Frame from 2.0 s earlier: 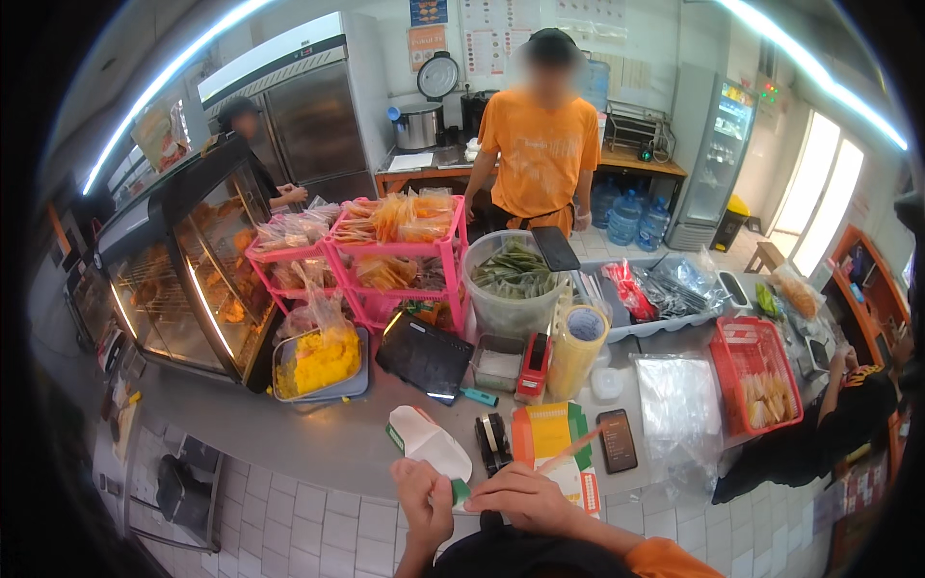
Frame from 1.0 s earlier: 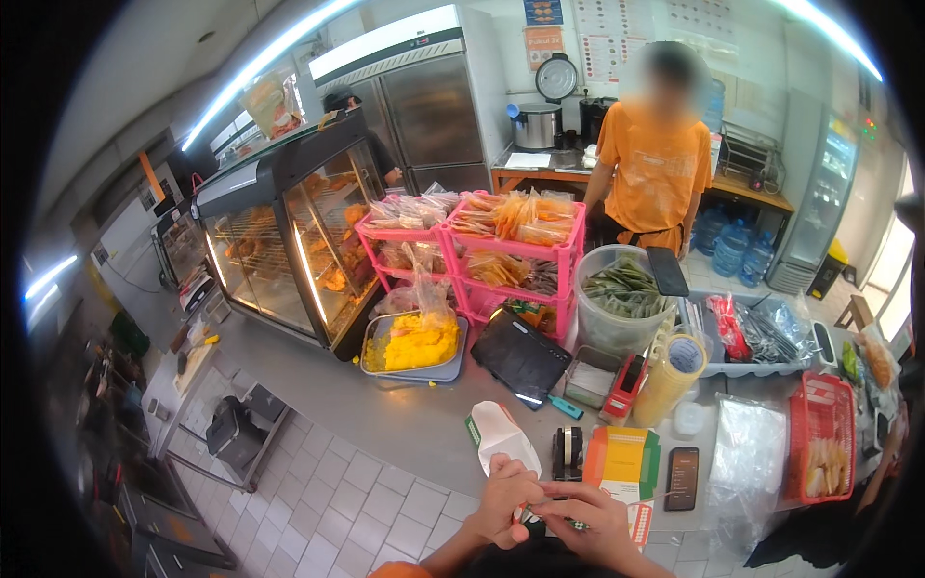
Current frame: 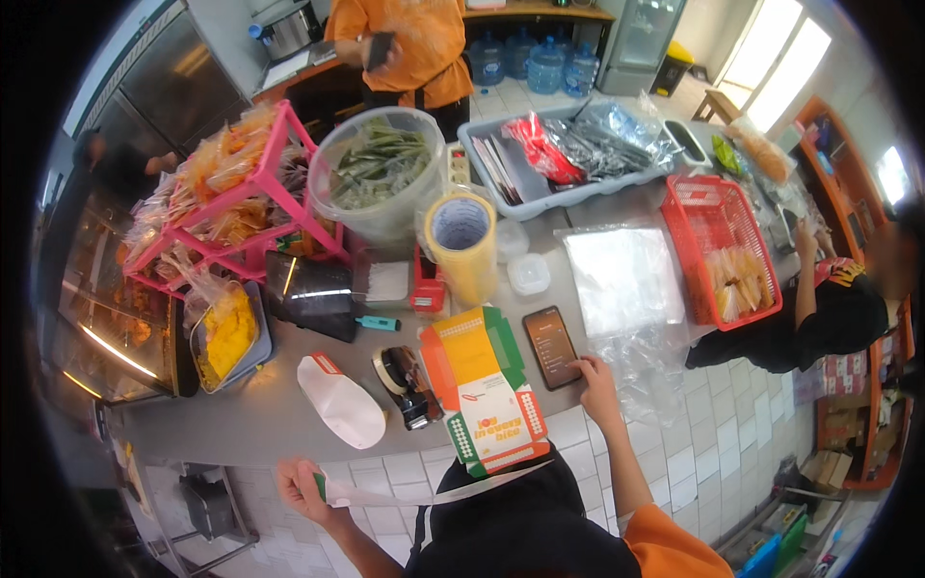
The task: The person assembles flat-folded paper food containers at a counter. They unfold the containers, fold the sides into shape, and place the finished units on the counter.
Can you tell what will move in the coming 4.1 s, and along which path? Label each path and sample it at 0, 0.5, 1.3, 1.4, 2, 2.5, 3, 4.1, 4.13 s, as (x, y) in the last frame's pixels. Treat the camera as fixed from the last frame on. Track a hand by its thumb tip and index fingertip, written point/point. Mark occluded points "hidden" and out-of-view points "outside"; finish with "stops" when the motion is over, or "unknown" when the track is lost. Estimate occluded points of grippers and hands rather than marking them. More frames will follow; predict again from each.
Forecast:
printed paper food box: (426, 496) (495, 496) (500, 509) (502, 512) (513, 512) (513, 512) (514, 511) (506, 506) (505, 510)
left hand: (298, 463)/(306, 483) (360, 490)/(370, 509) (358, 541)/(376, 555) (362, 543)/(378, 557) (372, 548)/(388, 561) (375, 549)/(389, 562) (374, 550)/(389, 564) (432, 516)/(440, 540) (434, 515)/(441, 536)
right hand: (592, 384)/(577, 365) (589, 385)/(571, 367) (581, 363)/(565, 337) (581, 360)/(565, 335) (583, 380)/(563, 361) (580, 378)/(557, 360) (585, 378)/(564, 354) (533, 485)/(517, 484) (531, 485)/(514, 487)

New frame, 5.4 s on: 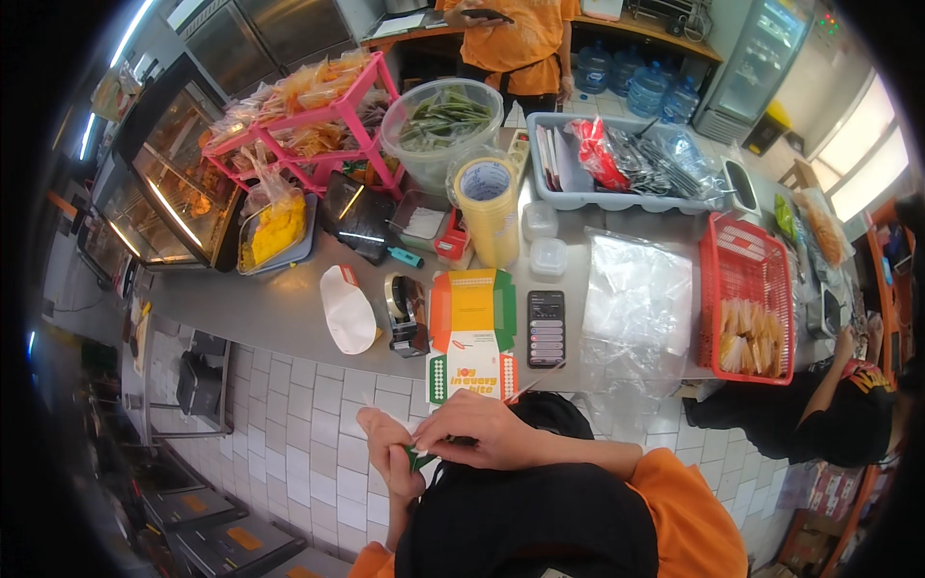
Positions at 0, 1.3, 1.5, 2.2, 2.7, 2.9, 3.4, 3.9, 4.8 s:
printed paper food box: (422, 457) (395, 386) (384, 392) (392, 347) (417, 380) (410, 398) (433, 423) (407, 400) (385, 392)
left hand: (402, 446)/(404, 439) (407, 397)/(400, 389) (412, 397)/(403, 382) (409, 404)/(402, 389) (317, 398)/(344, 396) (315, 406)/(353, 408) (421, 453)/(375, 419) (346, 392)/(286, 382) (476, 410)/(458, 405)
right hand: (431, 451)/(427, 446) (440, 400)/(428, 379) (432, 403)/(420, 379) (430, 427)/(414, 404) (575, 334)/(563, 320) (569, 331)/(554, 315) (474, 408)/(456, 376) (508, 396)/(496, 385) (483, 410)/(479, 376)

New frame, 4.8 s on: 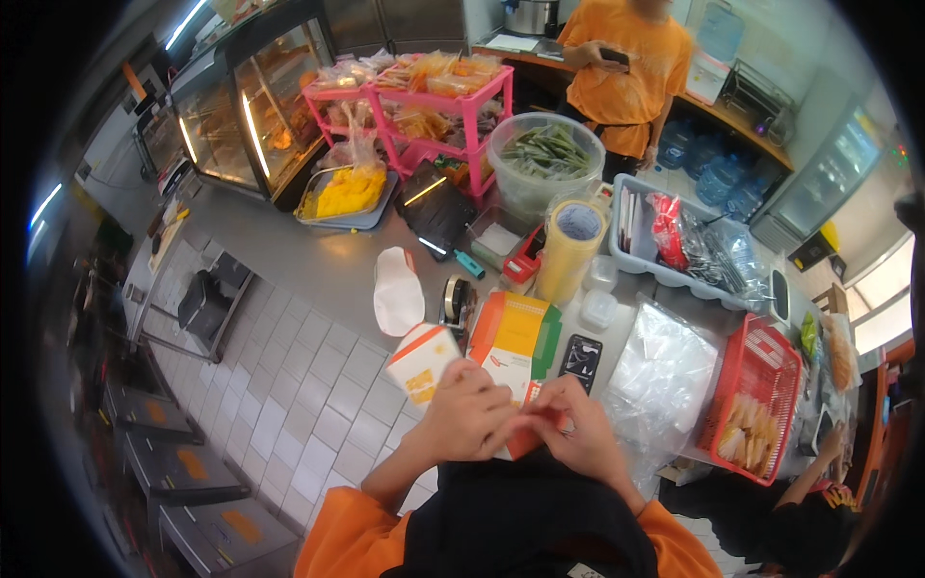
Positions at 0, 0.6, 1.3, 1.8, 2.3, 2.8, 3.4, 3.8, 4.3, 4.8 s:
printed paper food box: (441, 379) (500, 374) (469, 340) (480, 346) (477, 312) (534, 347) (525, 342) (477, 278) (461, 357) (449, 405)
left hand: (522, 420)/(504, 412) (480, 355)/(490, 350) (500, 373)/(503, 360) (508, 384)/(509, 374) (495, 371)/(504, 354) (501, 384)/(489, 371) (510, 417)/(510, 391) (520, 410)/(530, 403) (499, 395)/(482, 359) (517, 406)/(515, 380)
right hand: (528, 422)/(536, 391) (527, 387)/(516, 370) (524, 381)/(543, 363) (527, 390)/(547, 380) (522, 398)/(547, 364) (544, 399)/(531, 400) (518, 406)/(520, 397) (548, 392)/(583, 356) (544, 393)/(546, 372) (532, 401)/(530, 386)

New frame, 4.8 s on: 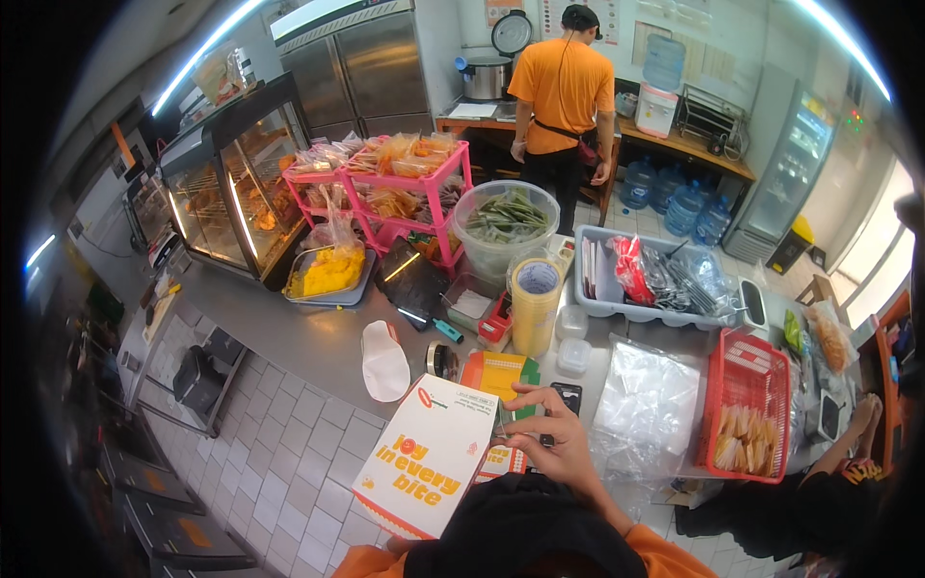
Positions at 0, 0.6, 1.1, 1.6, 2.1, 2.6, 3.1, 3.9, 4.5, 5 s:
printed paper food box: (434, 451) (473, 418) (481, 449) (470, 402) (409, 373) (389, 352) (381, 347) (384, 345) (392, 356) (393, 357)
printed paper food box: (502, 384) (502, 384) (502, 384) (502, 384) (502, 384) (502, 384) (502, 384) (502, 384) (502, 384) (487, 415)
left hand: (496, 447)/(492, 425) (518, 453)/(514, 438) (427, 419)/(438, 417) (433, 412)/(443, 419) (376, 391)/(396, 387) (357, 366)/(374, 364) (370, 360)/(373, 353) (381, 358)/(379, 350) (386, 361)/(388, 360) (392, 363)/(386, 348)
right hand: (507, 440)/(503, 426) (479, 451)/(482, 403) (496, 460)/(485, 427) (482, 418)/(476, 421) (424, 412)/(434, 384) (413, 361)/(418, 349) (401, 365)/(401, 340) (401, 359)/(394, 338) (407, 359)/(405, 352) (448, 463)/(456, 438)

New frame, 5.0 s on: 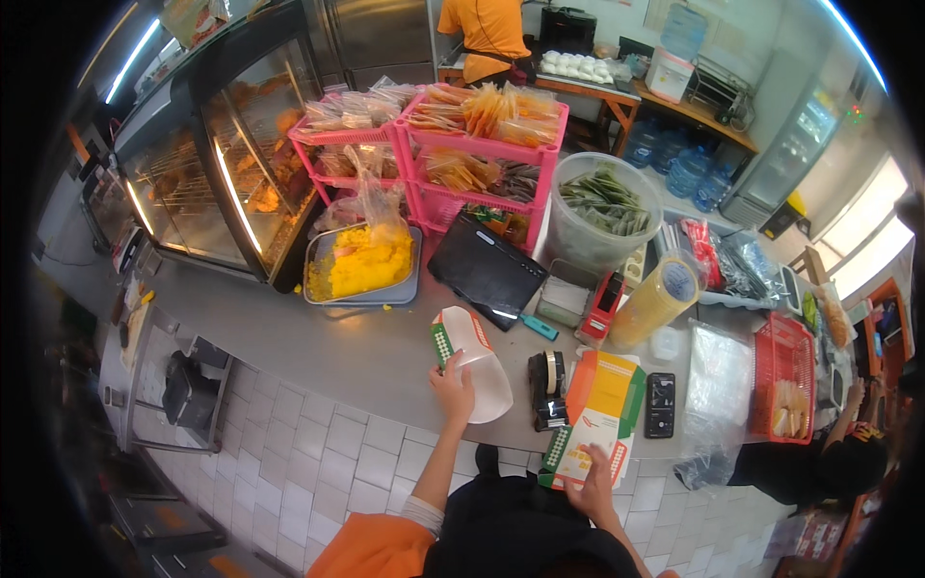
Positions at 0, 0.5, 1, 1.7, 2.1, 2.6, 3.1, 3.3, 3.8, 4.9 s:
printed paper food box: (473, 364) (450, 413) stops
printed paper food box: (597, 416) (600, 415) (597, 418) (604, 429) (571, 449) (566, 447) (558, 478) (503, 482) (525, 436) (442, 447)
left hand: (470, 370)/(459, 353) (528, 508)/(562, 468) outside (592, 492)/(594, 417) (521, 436)/(524, 424) (510, 471)/(504, 472) (513, 514)/(516, 495) (524, 506)/(505, 458) (463, 433)/(467, 437) (486, 485)/(480, 475)
right hand: (568, 475)/(580, 450) (589, 485)/(589, 475) (598, 476)/(603, 470) (596, 491)/(599, 475) (590, 452)/(591, 440) (532, 487)/(526, 483) (525, 504)/(530, 500) (521, 498)/(529, 487) (560, 445)/(567, 430) (500, 498)/(501, 483)

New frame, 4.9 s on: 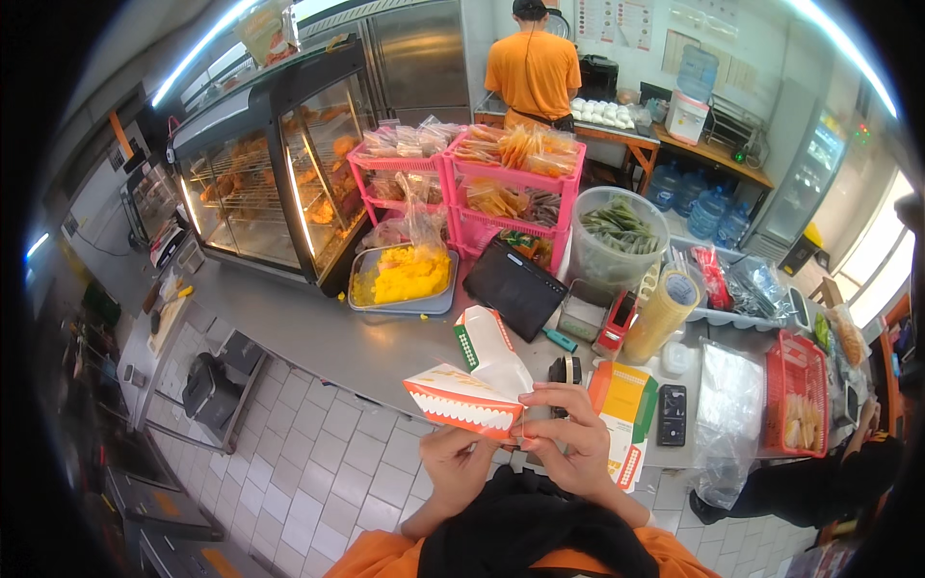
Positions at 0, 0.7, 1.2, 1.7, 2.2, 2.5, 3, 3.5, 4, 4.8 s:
printed paper food box: (470, 402) (472, 392) (487, 391) (481, 384) (481, 376) (449, 417) (452, 442) (487, 391) (510, 412) (477, 469)
left hand: (506, 430)/(502, 418) (499, 428)/(500, 422) (503, 438)/(501, 426) (395, 416)/(399, 405) (471, 415)/(458, 391) (505, 430)/(491, 406) (489, 439)/(481, 413) (456, 435)/(463, 406) (453, 417)/(442, 410) (520, 488)/(506, 484)
right hand: (518, 441)/(520, 422) (526, 435)/(521, 421) (508, 458)/(517, 441) (498, 457)/(512, 402) (535, 431)/(523, 424) (539, 414)/(543, 397) (528, 433)/(527, 421) (526, 425)/(575, 362) (543, 455)/(544, 422) (532, 494)/(524, 486)

